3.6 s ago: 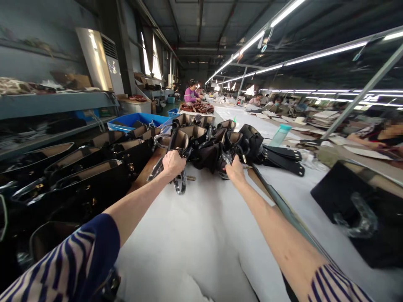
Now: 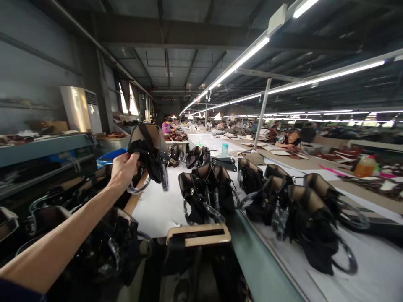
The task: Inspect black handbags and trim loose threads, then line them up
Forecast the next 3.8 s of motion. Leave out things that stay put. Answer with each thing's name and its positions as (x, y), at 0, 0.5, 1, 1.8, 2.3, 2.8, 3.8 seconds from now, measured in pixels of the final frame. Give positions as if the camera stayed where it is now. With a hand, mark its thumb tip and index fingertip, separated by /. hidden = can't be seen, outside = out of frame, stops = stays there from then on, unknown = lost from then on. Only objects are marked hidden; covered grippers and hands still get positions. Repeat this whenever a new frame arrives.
black handbag with tan lining and strap: (148, 153) (264, 295) outside outside outside outside outside
left hand: (143, 155)/(140, 163) (241, 261)/(230, 268) outside unknown

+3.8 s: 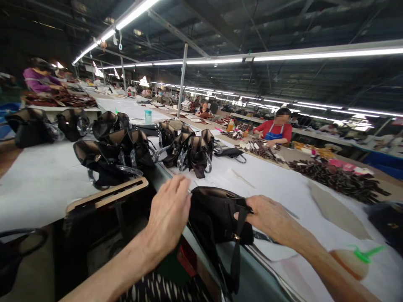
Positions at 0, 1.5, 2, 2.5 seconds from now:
black handbag with tan lining and strap: (219, 222) (205, 232) (205, 267) (215, 270)
right hand: (241, 212)/(250, 220) (227, 216)/(240, 219) (227, 257)/(239, 262) (243, 272)/(250, 284)

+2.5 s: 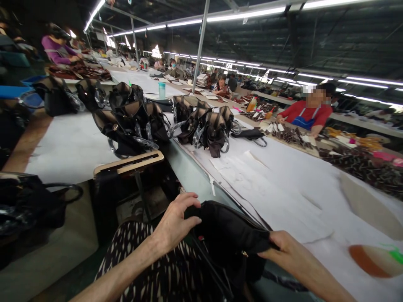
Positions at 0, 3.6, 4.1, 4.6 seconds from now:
black handbag with tan lining and strap: (230, 243) hidden (171, 192) (200, 230)

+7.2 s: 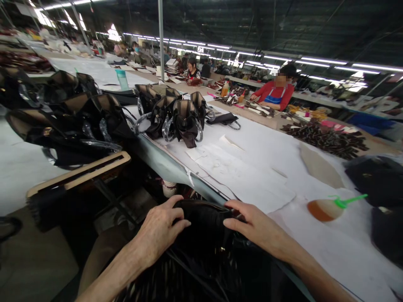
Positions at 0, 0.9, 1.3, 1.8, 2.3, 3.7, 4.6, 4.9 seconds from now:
black handbag with tan lining and strap: (205, 239) (208, 235) (207, 237) (204, 235) (203, 232) (211, 232) (208, 233) (207, 233)
left hand: (186, 219)/(182, 229) (192, 208)/(195, 205) (178, 219)/(186, 216) (185, 210)/(179, 222) (182, 207)/(178, 212) (187, 209)/(183, 216) stops
right hand: (226, 221)/(223, 215) (228, 221)/(217, 205) (228, 215)/(217, 202) (223, 211)/(215, 205) (221, 206)/(216, 206) (234, 207)/(241, 211) (223, 208)/(220, 204) (223, 205)/(224, 213)

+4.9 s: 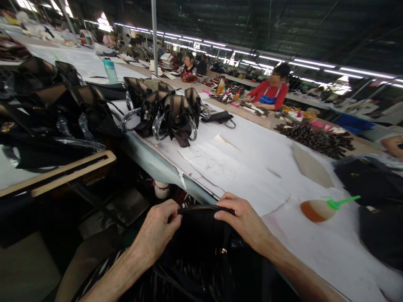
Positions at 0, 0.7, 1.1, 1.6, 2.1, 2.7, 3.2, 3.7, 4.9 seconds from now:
black handbag with tan lining and strap: (199, 245) (197, 243) (197, 241) (197, 240) (196, 244) (195, 249) (197, 236) (172, 255) (193, 243)
left hand: (178, 215)/(172, 226) (177, 213)/(172, 223) (175, 211)/(173, 221) (177, 211)/(175, 223) (176, 213)/(173, 223) (182, 222)/(174, 225) (157, 221)/(180, 197) (136, 208)/(157, 206) (175, 222)/(183, 206)
right hand: (216, 212)/(218, 221) (215, 206)/(217, 218) (214, 206)/(214, 215) (208, 206)/(210, 216) (203, 205)/(206, 214) (189, 205)/(191, 212) (195, 192)/(200, 203) (180, 213)/(183, 221) (200, 203)/(207, 215)

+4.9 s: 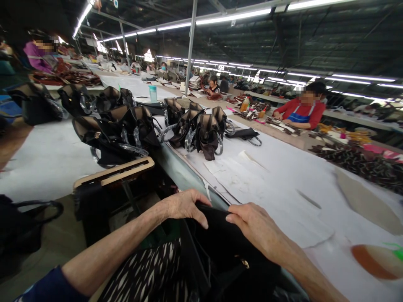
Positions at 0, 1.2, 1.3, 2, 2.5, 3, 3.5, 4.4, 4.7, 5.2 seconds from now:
black handbag with tan lining and strap: (224, 252) (220, 247) (221, 248) (223, 249) (222, 249) (225, 245) (226, 256) (230, 261) stops
left hand: (209, 227)/(214, 216) (217, 207)/(202, 212) (217, 207)/(202, 212) (218, 209)/(201, 208) (219, 209)/(202, 209) (205, 212)/(205, 204) (197, 208)/(209, 208) (206, 216)/(216, 210) (208, 217)/(218, 212) (208, 218)/(221, 213)
right hand: (230, 216)/(237, 229) (228, 222)/(236, 229) (228, 222)/(236, 229) (228, 213)/(240, 222) (218, 212)/(227, 224) (228, 206)/(231, 220) (228, 212)/(233, 228) (230, 219)/(222, 218) (229, 217)/(218, 215) (225, 217)/(220, 220)

